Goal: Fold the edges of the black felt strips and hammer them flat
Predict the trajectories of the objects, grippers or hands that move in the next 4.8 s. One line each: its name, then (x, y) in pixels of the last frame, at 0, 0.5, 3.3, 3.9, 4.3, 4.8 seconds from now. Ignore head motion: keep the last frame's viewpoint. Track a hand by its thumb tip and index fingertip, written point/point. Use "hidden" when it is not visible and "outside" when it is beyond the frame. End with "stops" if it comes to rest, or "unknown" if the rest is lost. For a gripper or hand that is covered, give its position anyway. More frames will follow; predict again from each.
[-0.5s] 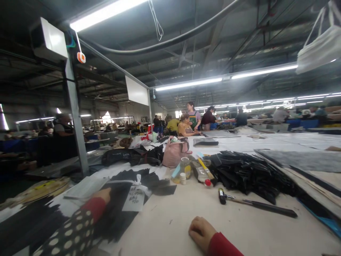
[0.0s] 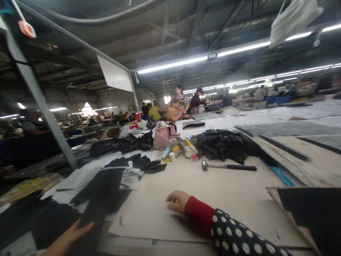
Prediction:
stack of black felt strips: hidden (157, 202) (197, 190) (192, 196) (196, 195) (194, 197)
blue plastic brush: (280, 175) (280, 175) (257, 151) (243, 176) (202, 221) outside
right hand: (171, 208)/(168, 203) (157, 248)/(159, 202) (257, 151)/(261, 156) (257, 194)/(250, 181) (224, 246)/(212, 222) outside/(195, 252)

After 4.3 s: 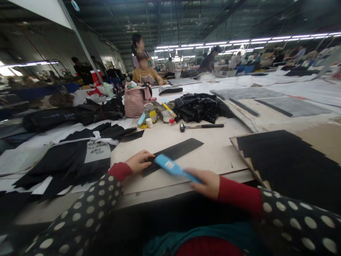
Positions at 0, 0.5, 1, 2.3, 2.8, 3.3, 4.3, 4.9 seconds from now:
stack of black felt strips: (173, 152) (172, 155) (175, 152) hidden (183, 144) (172, 146) (176, 158) (181, 159)
blue plastic brush: (178, 170) (160, 210) (206, 154) hidden (218, 151) (208, 121) (214, 126) (198, 123)
left hand: (151, 163)/(155, 158) (151, 163)/(155, 158) (189, 138)/(190, 139) unknown
right hand: (196, 182)/(187, 169) (186, 210)/(173, 192) (217, 165)/(210, 155) unknown

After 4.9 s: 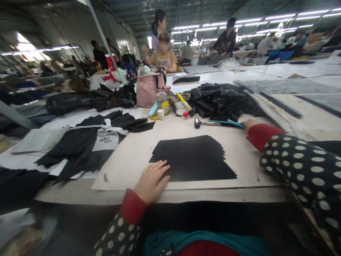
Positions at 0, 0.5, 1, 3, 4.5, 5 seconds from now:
stack of black felt strips: (192, 158) (191, 158) (191, 158) (187, 147) stops
blue plastic brush: (220, 122) (203, 118) hidden (199, 191) (228, 129) (228, 129)
left hand: (167, 178)/(169, 167) (158, 165)/(159, 154) unknown

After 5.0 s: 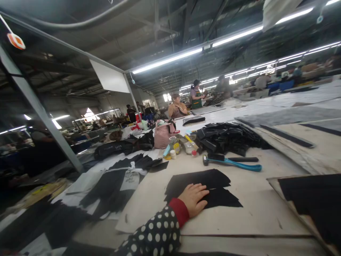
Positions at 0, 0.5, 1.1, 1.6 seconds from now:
left hand: (207, 204)/(210, 193) (206, 203)/(210, 193) (178, 203)/(178, 195) (177, 203)/(178, 202)

